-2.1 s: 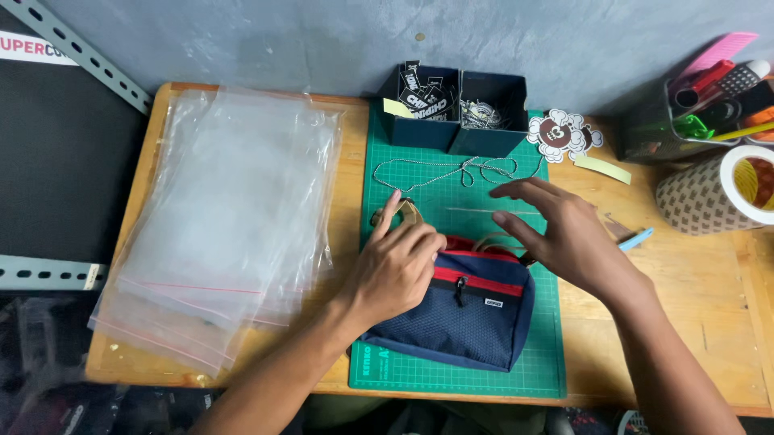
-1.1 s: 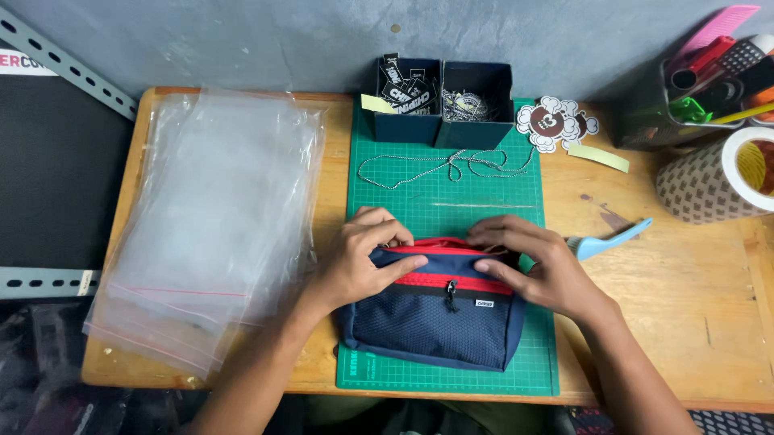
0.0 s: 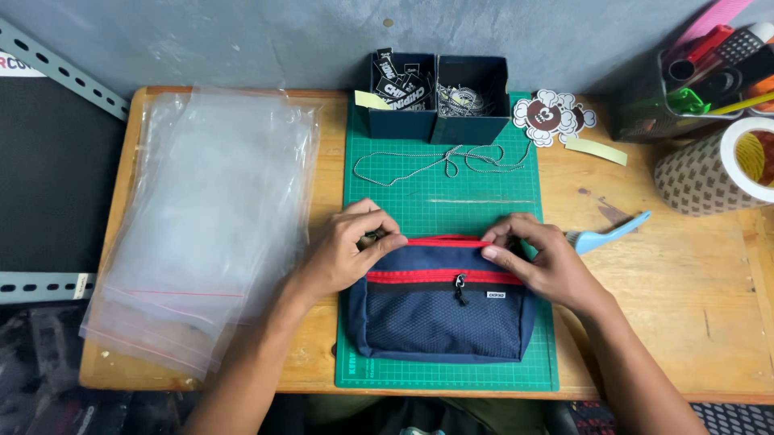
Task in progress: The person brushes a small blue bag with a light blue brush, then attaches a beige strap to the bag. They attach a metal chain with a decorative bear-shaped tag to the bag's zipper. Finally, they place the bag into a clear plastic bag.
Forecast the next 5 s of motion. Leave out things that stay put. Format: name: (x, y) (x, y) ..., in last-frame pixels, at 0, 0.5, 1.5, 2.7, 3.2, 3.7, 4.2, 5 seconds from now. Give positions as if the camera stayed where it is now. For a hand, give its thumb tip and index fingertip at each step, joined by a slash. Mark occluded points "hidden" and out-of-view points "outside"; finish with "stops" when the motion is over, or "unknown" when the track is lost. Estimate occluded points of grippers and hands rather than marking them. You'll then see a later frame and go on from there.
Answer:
long gray string: (443, 161) (443, 161) (443, 161) (457, 178) (575, 97) (556, 126) (538, 153) (538, 153)
left hand: (406, 239)/(395, 246) (408, 231)/(405, 237) (379, 239)/(385, 231) (397, 229)/(394, 202) (399, 231)/(394, 206) (396, 230)/(392, 206) (387, 220)/(382, 196) (379, 236)/(380, 238)
right hand: (485, 254)/(484, 244) (482, 245)/(480, 239) (477, 200)/(475, 194) (483, 188)/(494, 161) (594, 73)/(608, 75) (493, 94)/(461, 94) outside (432, 247)/(434, 240)

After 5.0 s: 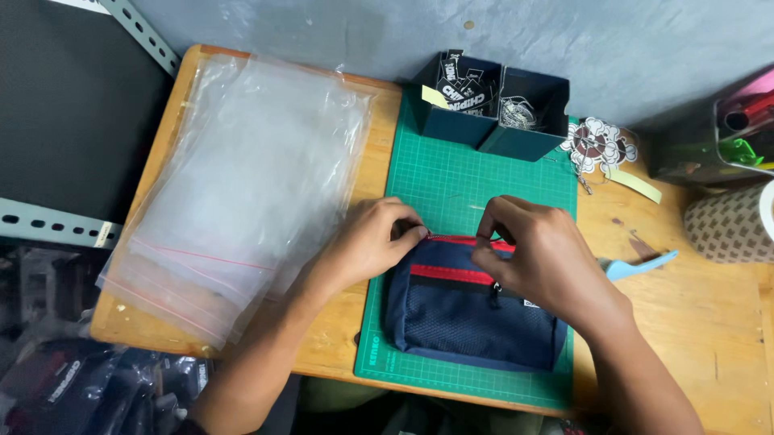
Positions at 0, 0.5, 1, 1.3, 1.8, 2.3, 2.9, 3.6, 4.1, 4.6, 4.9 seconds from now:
short metal chain: hidden hidden hidden hidden hidden (398, 241) (440, 231) (449, 222) (471, 229) stops
left hand: (427, 231)/(425, 233) (423, 231)/(423, 228) (423, 230)/(422, 228) (423, 230)/(421, 227) (407, 234)/(424, 226) (384, 250)/(399, 232) (429, 254)/(432, 215) (444, 241)/(444, 232) (449, 244)/(451, 242) stops
right hand: (484, 250)/(489, 243) (458, 259)/(466, 258) (457, 254)/(466, 254) (450, 259)/(457, 260) (435, 252)/(445, 247) (440, 244)/(437, 245) (430, 242)/(431, 247) (446, 235)/(449, 228) (601, 143)/(604, 138) (598, 136)/(622, 134) (621, 127)/(637, 127)

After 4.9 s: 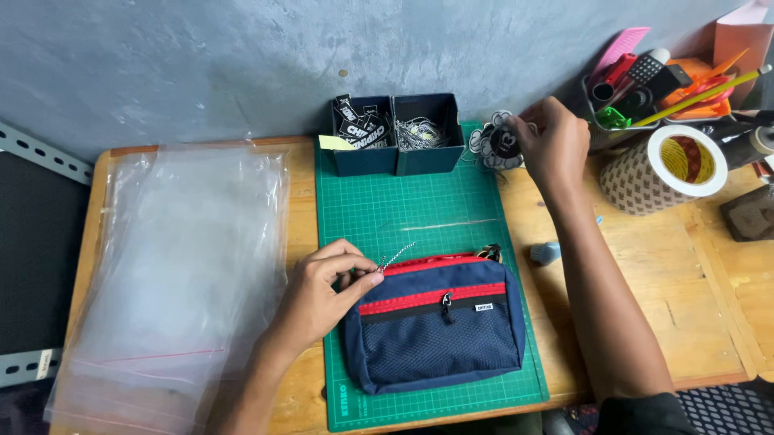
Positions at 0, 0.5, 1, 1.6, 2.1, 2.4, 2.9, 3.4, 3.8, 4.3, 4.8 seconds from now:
short metal chain: (394, 255) (394, 255) (393, 252) (382, 259) (378, 258) (386, 265) (381, 259) (389, 266) (387, 262) stops
brown and white bear-shaped tag: (503, 140) (509, 126) (552, 90) (432, 271) (415, 271) (401, 290) (404, 282) (406, 291) (408, 285) (403, 288) (391, 295)
right hand: (511, 121)/(524, 118) (513, 121)/(517, 112) (579, 70)/(584, 70) (421, 250)/(414, 249) (409, 263)/(402, 259) (394, 279)/(389, 280) (397, 272)/(391, 269) (404, 274)/(391, 265) (401, 264)/(394, 238) (389, 266)/(389, 257) (384, 272)/(382, 268)

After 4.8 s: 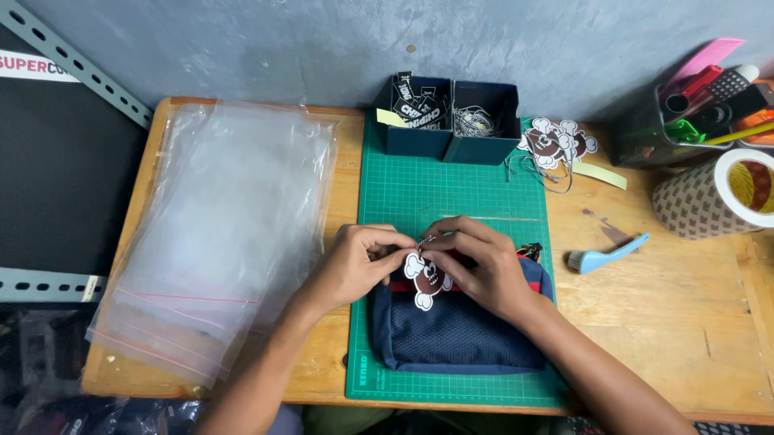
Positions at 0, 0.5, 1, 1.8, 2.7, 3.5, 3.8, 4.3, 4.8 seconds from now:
short metal chain: (424, 243) (420, 243) (423, 246) (417, 251) (407, 252) (404, 249) stops
brown and white bear-shaped tag: (428, 278) (426, 286) (418, 278) (419, 287) (412, 284) (408, 280) stops
left hand: (413, 252)/(423, 249) (412, 255)/(417, 248) (421, 253)/(426, 251) (421, 249)/(412, 267) (400, 254)/(399, 258) (401, 254)/(388, 255) (401, 251)/(392, 255) (402, 246)/(397, 253) (401, 244)/(403, 250)
right hand: (427, 253)/(426, 249) (431, 248)/(428, 243) (429, 242)/(428, 240) (422, 249)/(422, 251) (409, 246)/(411, 242) (408, 248)/(410, 245) stops

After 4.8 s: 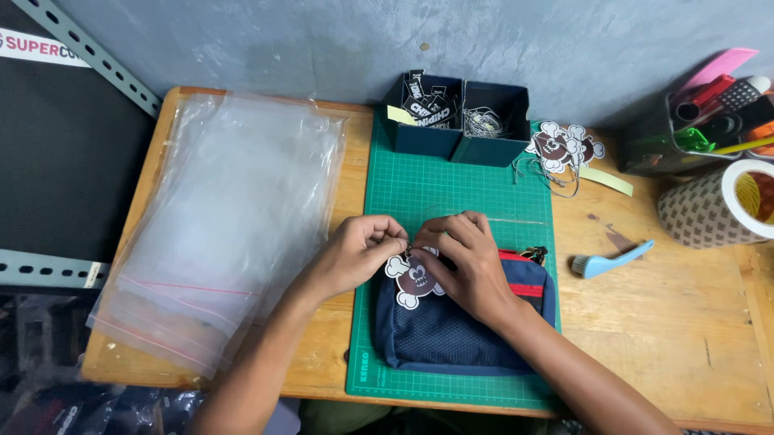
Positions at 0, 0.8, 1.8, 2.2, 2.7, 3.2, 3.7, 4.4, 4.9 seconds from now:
short metal chain: (409, 248) (417, 245) (411, 251) (410, 251) (415, 250) (411, 242) (429, 235) (432, 239) (427, 244)
left hand: (408, 243)/(409, 249) (410, 252)/(408, 248) (400, 252)/(409, 250) (406, 254)/(403, 252) (408, 250)/(405, 250) (403, 261)/(411, 240) (419, 257)/(415, 252) stops
right hand: (415, 247)/(414, 246) (416, 247)/(420, 245) (415, 252)/(420, 251) (412, 254)/(413, 249) (409, 256)/(414, 254) (413, 252)/(418, 250) (425, 243)/(430, 240) (428, 246)/(425, 234) (434, 242)/(432, 238)

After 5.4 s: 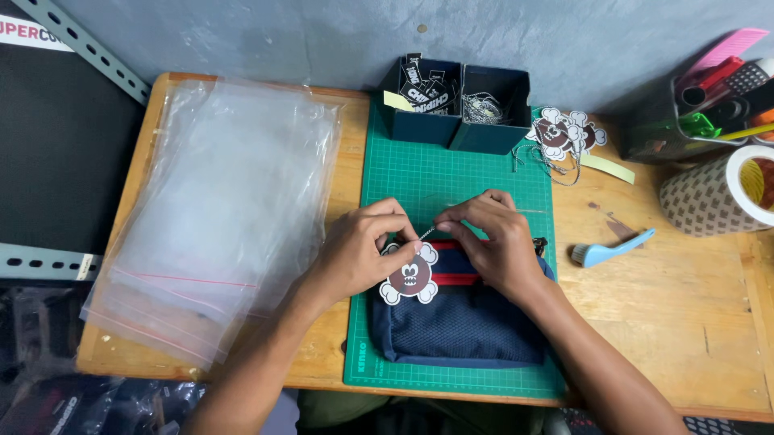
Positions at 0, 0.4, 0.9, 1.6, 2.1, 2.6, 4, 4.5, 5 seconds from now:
navy pouch with red trim: (461, 302) (461, 304) (455, 282) (456, 279) (462, 233) (453, 244) (454, 252) stops
short metal chain: (427, 233) (426, 234) (400, 219) (402, 232) (398, 193) (398, 197) (392, 204) stops
brown and white bear-shaped tag: (409, 273) (405, 273) (401, 255) (409, 269) (403, 228) (406, 232) (401, 238) stops
clear plastic zip bag: (226, 198) (226, 198) (226, 198) (226, 198) (226, 198) (226, 198) (232, 198) (230, 202) (224, 215)
left hand: (417, 245)/(409, 247) (407, 232)/(416, 230) (384, 216)/(394, 200) (405, 245)/(386, 228) (396, 200)/(385, 174) (392, 202)/(382, 177) (138, 301)/(139, 287) (175, 309)/(173, 281) (221, 286)/(219, 270)
right hand: (440, 223)/(438, 222) (447, 243)/(447, 225) (414, 253)/(428, 225) (528, 244)/(546, 206) (544, 200)/(552, 180) (531, 215)/(542, 192) (244, 286)/(244, 279) (238, 277)/(236, 272) (242, 245)/(243, 240)

